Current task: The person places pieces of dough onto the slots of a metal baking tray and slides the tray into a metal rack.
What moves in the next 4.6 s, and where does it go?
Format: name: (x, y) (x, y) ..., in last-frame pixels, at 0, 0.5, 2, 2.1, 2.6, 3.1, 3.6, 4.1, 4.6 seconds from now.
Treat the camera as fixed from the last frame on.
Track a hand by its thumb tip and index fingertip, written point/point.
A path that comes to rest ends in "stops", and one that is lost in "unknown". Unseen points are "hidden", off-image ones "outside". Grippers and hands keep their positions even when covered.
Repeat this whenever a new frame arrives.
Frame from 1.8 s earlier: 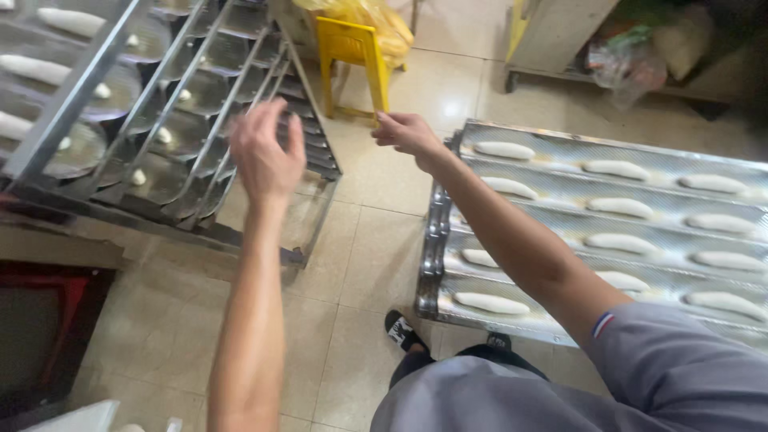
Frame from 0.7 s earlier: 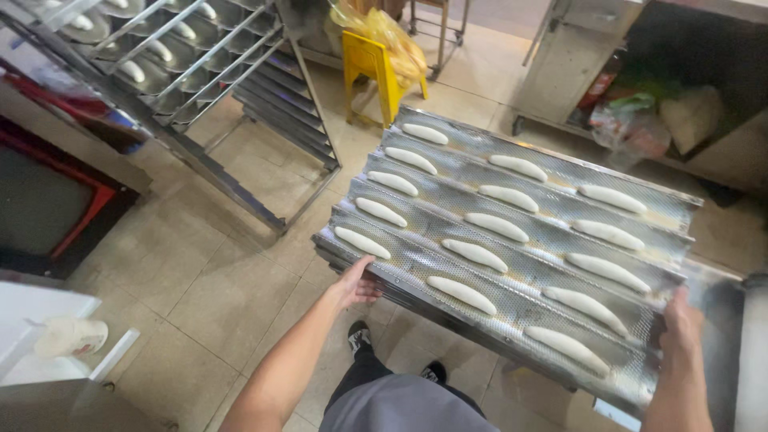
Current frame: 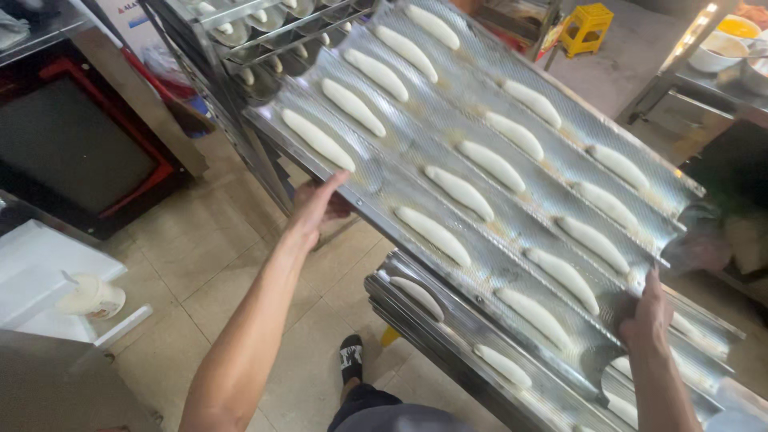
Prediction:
perforated metal baking tray with dough: (486, 186) (259, 40) hidden hidden hidden hidden hidden hidden hidden
white dough roll: hidden (497, 215) (497, 215) (497, 215) (488, 201) (501, 195) (507, 189) (509, 193) (516, 152)
left hand: (344, 176)/(346, 187) (139, 73)/(158, 86) (280, 144)/(290, 160) (344, 169)/(350, 178) (474, 195)/(476, 196) (497, 212)/(494, 210) (491, 201)/(491, 204) (478, 204)/(474, 197) (479, 205)/(477, 208)
right hand: (658, 268)/(647, 276) (499, 88)/(492, 96) (472, 176)/(468, 177) (497, 211)/(501, 208) (477, 212)/(483, 201) (503, 222)/(511, 208) (528, 226)/(528, 228) (539, 245)/(542, 241) (468, 226)/(467, 215)

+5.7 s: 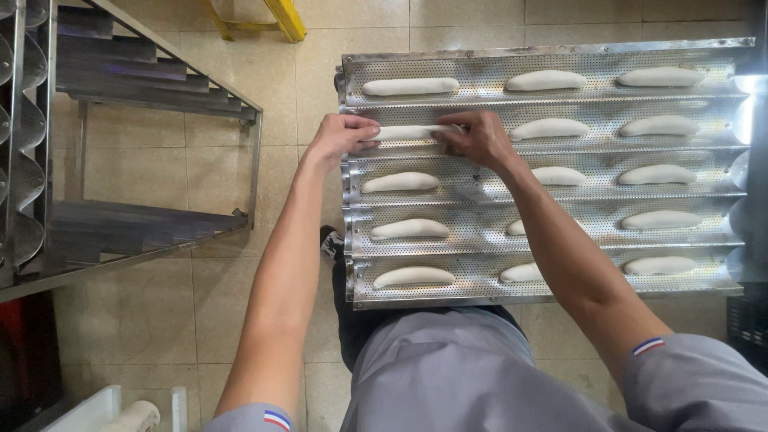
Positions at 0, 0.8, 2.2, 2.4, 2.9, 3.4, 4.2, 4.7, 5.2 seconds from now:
white dough roll: (400, 182) (397, 172) (406, 175) (404, 175) (406, 166) stops
white dough roll: (409, 229) (409, 229) (409, 229) (409, 229) (403, 199) (414, 185) (416, 183) (412, 163) (412, 163)
white dough roll: (414, 277) (414, 277) (414, 277) (414, 277) (414, 277) (414, 277) (414, 277) (404, 221) (411, 207)
left hand: (376, 129)/(378, 127) (369, 143)/(367, 137) (377, 167)/(360, 161) (375, 163)/(359, 154) (392, 176)/(393, 181) (418, 182)/(413, 174) (384, 181)/(377, 177) (388, 199)/(389, 194) (415, 199)/(413, 190)
right hand: (439, 134)/(435, 120) (379, 184)/(370, 174) (460, 165)/(461, 155) (458, 166)/(457, 152) (396, 209)/(390, 192) (432, 195)/(428, 176) (454, 178)/(453, 168) (397, 231)/(391, 216) (429, 211)/(426, 194)

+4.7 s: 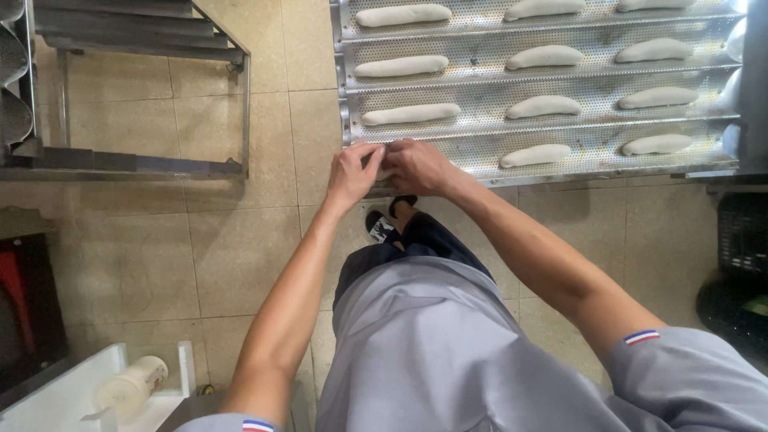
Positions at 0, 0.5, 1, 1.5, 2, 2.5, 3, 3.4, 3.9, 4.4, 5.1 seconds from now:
white dough roll: (398, 168) (410, 153) (413, 159) (420, 147) (410, 85) stops
white dough roll: (544, 8) (544, 8) (544, 8) (544, 8) (544, 8) (544, 8) (544, 8) (544, 8) (544, 8) outside outside
left hand: (381, 150)/(381, 146) (408, 148)/(406, 139) (385, 151)/(386, 150) (373, 146)/(351, 145) outside outside outside outside outside outside/(466, 26) (460, 8)/(456, 9)
right hand: (391, 183)/(384, 168) (424, 160)/(420, 143) (438, 150)/(439, 139) (454, 141)/(455, 128) outside outside outside outside outside (488, 23)/outside (522, 4)/outside

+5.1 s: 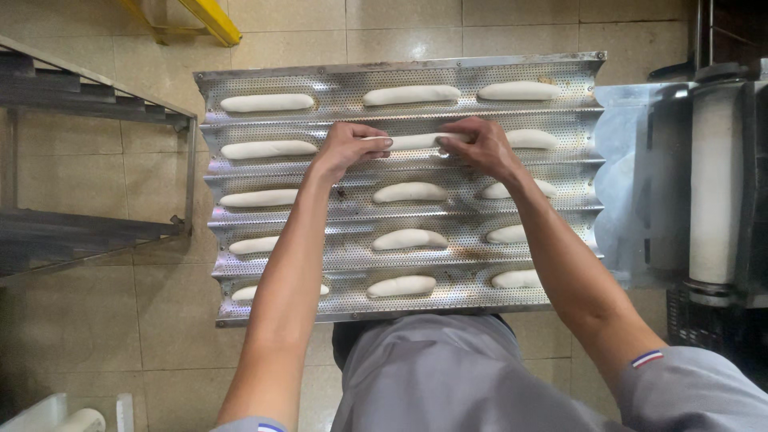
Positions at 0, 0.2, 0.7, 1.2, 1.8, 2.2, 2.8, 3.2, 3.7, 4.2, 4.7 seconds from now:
white dough roll: (414, 142) (408, 146) (373, 174) stops
white dough roll: (410, 192) (410, 192) (410, 192) (408, 194) (403, 185) (403, 180) (384, 134) stops
white dough roll: (409, 240) (409, 240) (409, 240) (409, 240) (409, 240) (409, 240) (389, 227) (389, 216) (392, 203) (391, 198) (396, 179)
white dough roll: (401, 286) (401, 286) (401, 286) (401, 286) (401, 286) (401, 286) (401, 286) (401, 286) (401, 286) (401, 286) (376, 243)
left hand: (385, 141)/(385, 137) (378, 138)/(376, 139) (364, 140)/(354, 138) (400, 160)/(401, 175) (383, 169)/(384, 166) (371, 175)/(359, 172) (376, 192)/(374, 190) (402, 200)/(397, 191) (377, 195)/(377, 182) (359, 195)/(349, 185) (360, 199)/(361, 195)
right hand: (443, 141)/(443, 130) (449, 142)/(450, 130) (412, 177)/(407, 163) (416, 198)/(411, 173) (443, 174)/(443, 162) (453, 169)/(452, 158) (386, 225)/(382, 210) (414, 215)/(409, 191) (422, 193)/(423, 177) (437, 191)/(438, 179) (385, 231)/(376, 218)

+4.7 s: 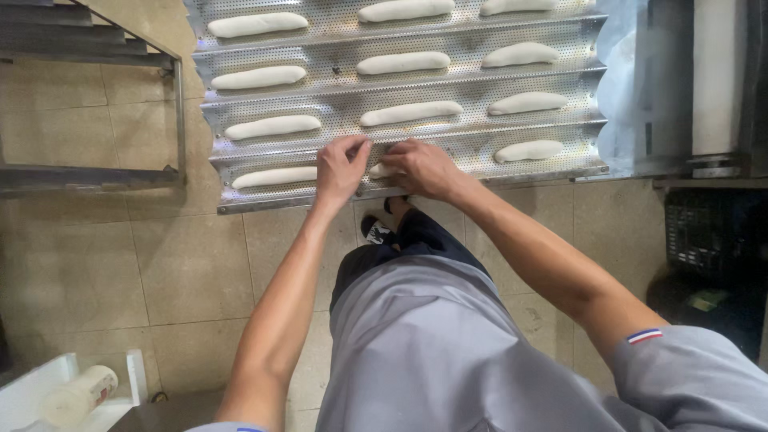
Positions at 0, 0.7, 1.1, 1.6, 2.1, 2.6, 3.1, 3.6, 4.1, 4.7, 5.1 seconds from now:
white dough roll: (396, 169) (382, 151) (391, 157) (392, 155) (551, 55) stops
left hand: (366, 143)/(366, 140) (399, 144)/(394, 137) (372, 147)/(372, 143) (360, 157)/(346, 156) (389, 143)/(376, 129) outside outside outside outside (465, 5)/(460, 4) (494, 31)/(480, 30)
right hand: (393, 176)/(384, 162) (423, 157)/(417, 139) (441, 144)/(442, 137) (445, 145)/(450, 135) (473, 130)/(467, 118) outside (495, 4)/outside outside outside (476, 44)/(466, 26) (508, 43)/(502, 11)

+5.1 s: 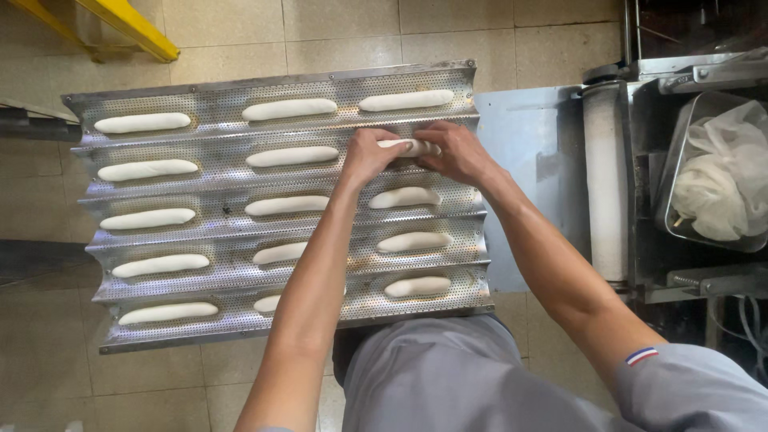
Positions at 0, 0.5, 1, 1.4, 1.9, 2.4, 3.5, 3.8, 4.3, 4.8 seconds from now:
white dough roll: (407, 148) (419, 146) (415, 150) (421, 147) (420, 134) stops
white dough roll: (404, 198) (404, 198) (404, 198) (404, 198) (419, 183) (442, 166) (418, 173) (411, 165) stops
white dough roll: (414, 242) (414, 242) (414, 242) (414, 242) (414, 242) (414, 242) (414, 242) (418, 216) (405, 210) (409, 205)
left hand: (406, 147)/(397, 142) (399, 143)/(397, 135) (378, 152)/(370, 148) (381, 148)/(372, 136) (404, 155)/(402, 177) (428, 161)/(426, 147) (379, 173)/(372, 164) (384, 193)/(382, 188) (410, 201)/(403, 193) (389, 196)/(389, 188)
right hand: (417, 161)/(409, 132) (438, 139)/(433, 131) (461, 145)/(463, 132) (451, 154)/(454, 141) (413, 195)/(409, 177) (448, 174)/(441, 157) (455, 175)/(457, 159) (395, 221)/(386, 210) (425, 209)/(420, 188) (441, 191)/(442, 181)

